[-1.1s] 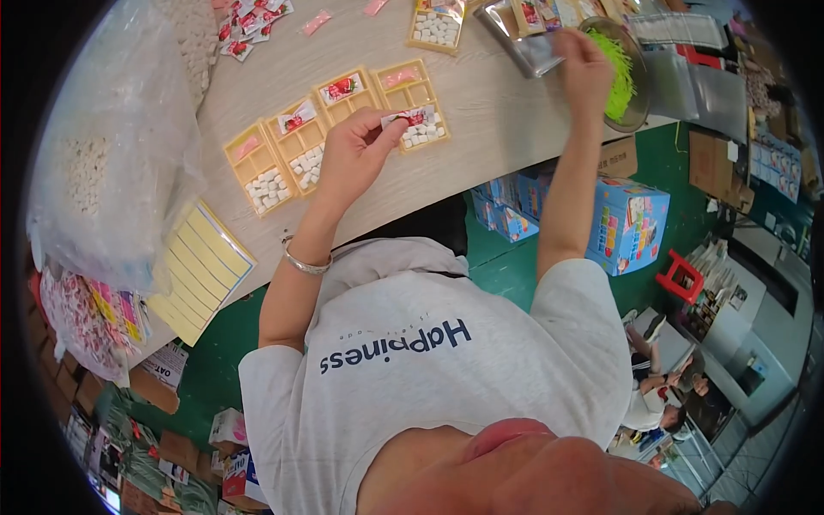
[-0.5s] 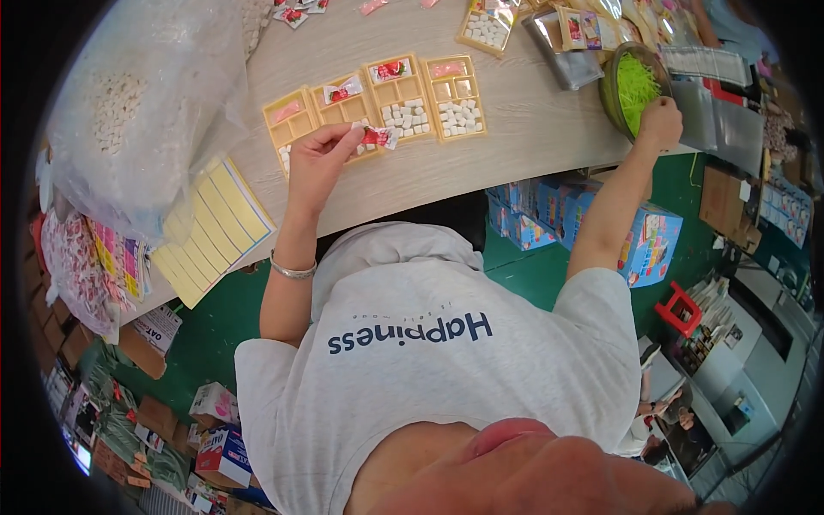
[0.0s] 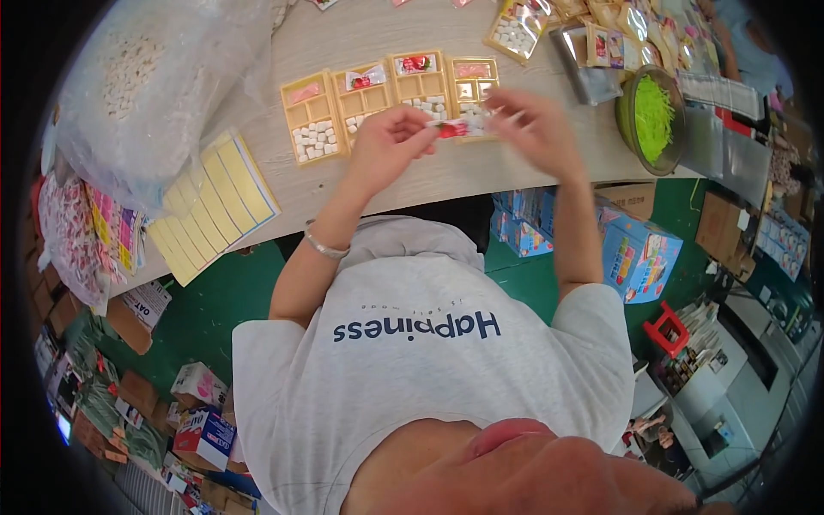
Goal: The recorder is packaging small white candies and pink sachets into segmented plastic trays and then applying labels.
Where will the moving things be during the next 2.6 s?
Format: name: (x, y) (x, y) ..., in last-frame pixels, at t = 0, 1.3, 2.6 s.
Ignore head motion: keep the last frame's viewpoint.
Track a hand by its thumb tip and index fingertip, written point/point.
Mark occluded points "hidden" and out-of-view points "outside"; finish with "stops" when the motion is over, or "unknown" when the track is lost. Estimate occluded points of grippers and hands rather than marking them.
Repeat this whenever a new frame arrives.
red and white sachet: (455, 127) (485, 73) (485, 73)
yellow segmented tray with white candies: (474, 94) (485, 101) (487, 107)
left hand: (431, 130)/(429, 125) (374, 123)/(339, 80) (416, 136)/(401, 94)
right hand: (492, 116)/(487, 95) (506, 74)/(514, 79) (578, 80)/(585, 80)

